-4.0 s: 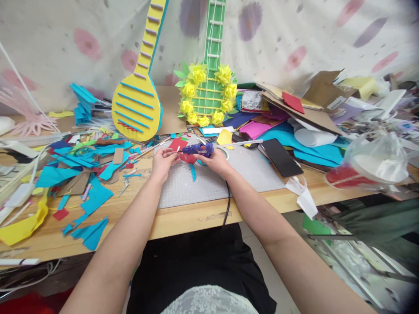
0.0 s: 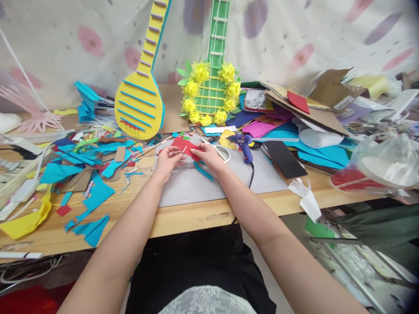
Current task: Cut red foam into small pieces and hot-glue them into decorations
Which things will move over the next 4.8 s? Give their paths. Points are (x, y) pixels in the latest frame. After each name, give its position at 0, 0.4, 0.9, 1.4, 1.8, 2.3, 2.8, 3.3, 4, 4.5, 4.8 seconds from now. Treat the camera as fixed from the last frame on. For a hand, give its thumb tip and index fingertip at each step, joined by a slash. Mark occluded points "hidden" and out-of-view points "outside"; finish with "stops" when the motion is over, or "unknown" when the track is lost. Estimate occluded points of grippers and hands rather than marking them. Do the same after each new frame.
left hand: (184, 154)/(178, 149) (185, 155)/(179, 150) (186, 155)/(179, 150) (188, 155)/(181, 150) (188, 156)/(181, 150) (188, 157)/(182, 150) (189, 156)/(181, 150) (188, 155)/(181, 150) (183, 153)/(184, 149) stops

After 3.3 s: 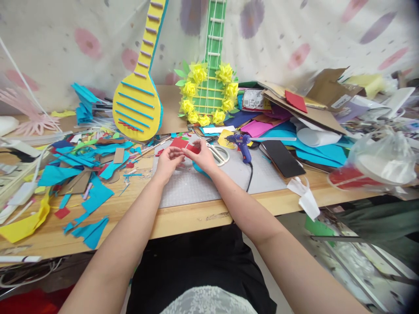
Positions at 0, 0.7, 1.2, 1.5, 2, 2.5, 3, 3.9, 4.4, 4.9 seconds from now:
small red foam piece: (192, 150) (184, 153) (185, 151) (183, 151) (183, 148) (187, 151) stops
right hand: (184, 150)/(193, 145) (186, 150)/(185, 149) (189, 148)/(190, 148) (187, 148)/(191, 144) (187, 149)/(192, 143) (187, 150)/(192, 143) (191, 146)/(194, 141) (190, 148)/(193, 140) (190, 149)/(193, 141) (190, 157)/(192, 140)

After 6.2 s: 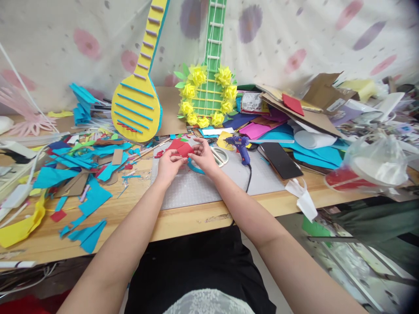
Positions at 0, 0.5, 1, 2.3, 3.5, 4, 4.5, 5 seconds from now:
small red foam piece: (185, 151) (183, 149) (182, 150) (181, 161) stops
left hand: (189, 158)/(180, 152) (187, 156)/(178, 152) (188, 156)/(177, 153) (184, 151)/(181, 152) (187, 153)/(185, 155) stops
right hand: (188, 155)/(194, 141) (187, 152)/(194, 143) (187, 148)/(196, 144) (186, 158)/(188, 155) (188, 154)/(186, 152) (185, 152)/(188, 156) (186, 154)/(187, 156) (186, 155)/(187, 152)

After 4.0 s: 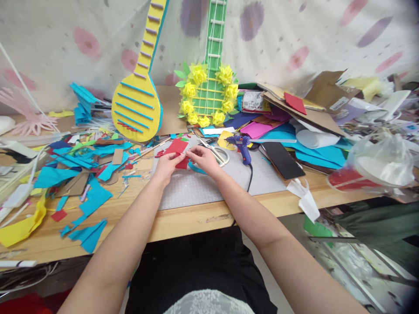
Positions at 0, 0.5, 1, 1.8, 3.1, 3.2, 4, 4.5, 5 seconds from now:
small red foam piece: (183, 161) (183, 162) (182, 162) (182, 162) (189, 165) (186, 158) (177, 146) (181, 147) (167, 144)
left hand: (188, 154)/(185, 156) (188, 153)/(187, 155) (187, 153)/(184, 154) (188, 153)/(185, 156) (188, 161)/(187, 162) (184, 154)/(183, 155) (174, 147)/(173, 146) (179, 150)/(176, 150) (166, 145)/(164, 147)
right hand: (185, 152)/(188, 156) (186, 153)/(188, 156) (186, 155)/(187, 152) (188, 157)/(188, 153) (187, 160)/(184, 151) (185, 151)/(184, 141) (173, 154)/(178, 140) (180, 155)/(183, 141) (212, 155)/(213, 148)

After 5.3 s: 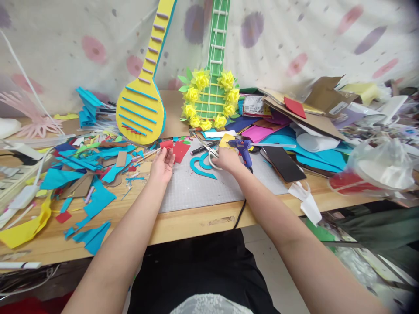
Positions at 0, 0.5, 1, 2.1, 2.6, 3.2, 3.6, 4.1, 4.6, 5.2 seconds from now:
small red foam piece: (167, 146) (170, 145) (172, 139) (174, 139) (175, 139) (179, 141) (179, 141) (182, 142) (182, 143) (182, 147)
white-handled scissors: (210, 152) (191, 152) (188, 149) (192, 152) (194, 154) (195, 153) (196, 153) (196, 152) (198, 153) (203, 150)
left hand: (166, 148)/(165, 149) (166, 143)/(165, 142) (174, 140)/(174, 140) (177, 144)/(176, 143) (177, 145)/(175, 145) (181, 146)/(179, 145) stops
right hand: (215, 159)/(218, 156) (183, 157)/(189, 161) (181, 151)/(188, 163) (183, 155)/(194, 164) (189, 155)/(195, 166) (189, 155)/(198, 165) (188, 155)/(198, 164) (190, 154)/(197, 164) (192, 155)/(198, 164) (199, 154)/(207, 155)

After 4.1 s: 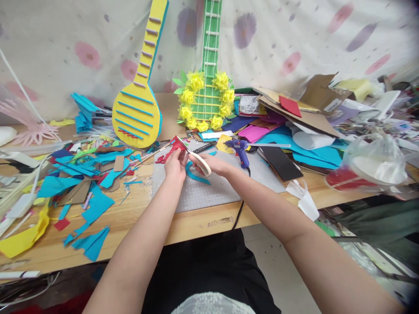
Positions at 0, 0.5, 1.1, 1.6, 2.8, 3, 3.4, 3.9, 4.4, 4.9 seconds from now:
small red foam piece: (179, 145) (179, 146) (179, 149) (177, 150) (183, 154) stops
white-handled scissors: (192, 155) (194, 156) (200, 152) (209, 151) stops
left hand: (180, 149)/(178, 150) (179, 150)/(177, 150) (177, 151)/(177, 150) (177, 153)/(176, 152) (182, 158)/(182, 157) stops
right hand: (187, 156)/(195, 166) (189, 158)/(196, 167) (197, 156)/(205, 157) (183, 155)/(187, 148) (186, 157)/(186, 159) (186, 158)/(187, 159) (189, 153)/(191, 153) (185, 155)/(188, 155) stops

